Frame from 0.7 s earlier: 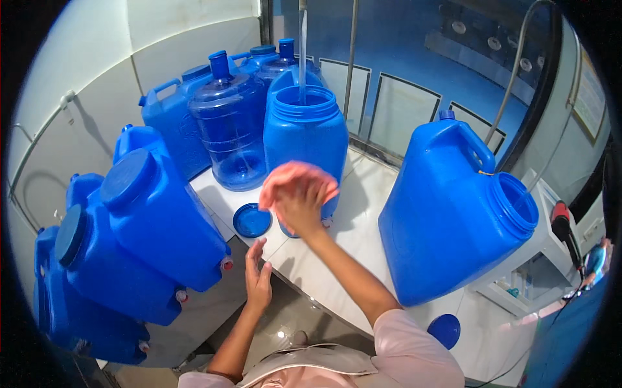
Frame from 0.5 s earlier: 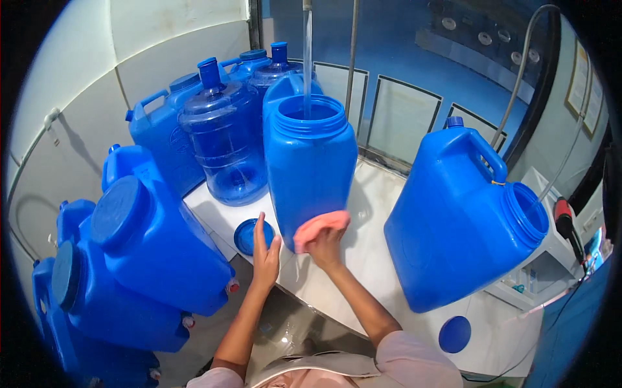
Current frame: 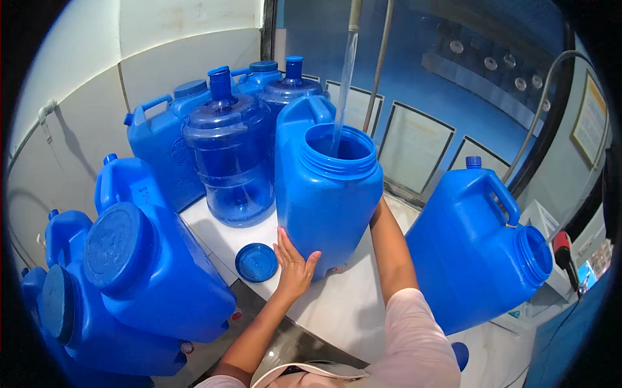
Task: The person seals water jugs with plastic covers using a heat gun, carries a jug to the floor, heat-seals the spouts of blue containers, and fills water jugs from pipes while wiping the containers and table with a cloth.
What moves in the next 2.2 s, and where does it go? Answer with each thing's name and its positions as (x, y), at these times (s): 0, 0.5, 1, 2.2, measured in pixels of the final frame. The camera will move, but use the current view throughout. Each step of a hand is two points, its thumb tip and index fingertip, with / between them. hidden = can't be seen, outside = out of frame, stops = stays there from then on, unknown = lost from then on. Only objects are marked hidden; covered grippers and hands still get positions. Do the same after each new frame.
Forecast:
pink cloth: (334, 250) (338, 242) (263, 251) (314, 223)
left hand: (319, 252)/(281, 230) (290, 247)/(281, 222) (279, 269)/(277, 235) (323, 236)/(315, 217)
right hand: (369, 148)/(353, 144) (318, 238)/(353, 221) (294, 267)/(276, 237) (378, 307)/(364, 287)

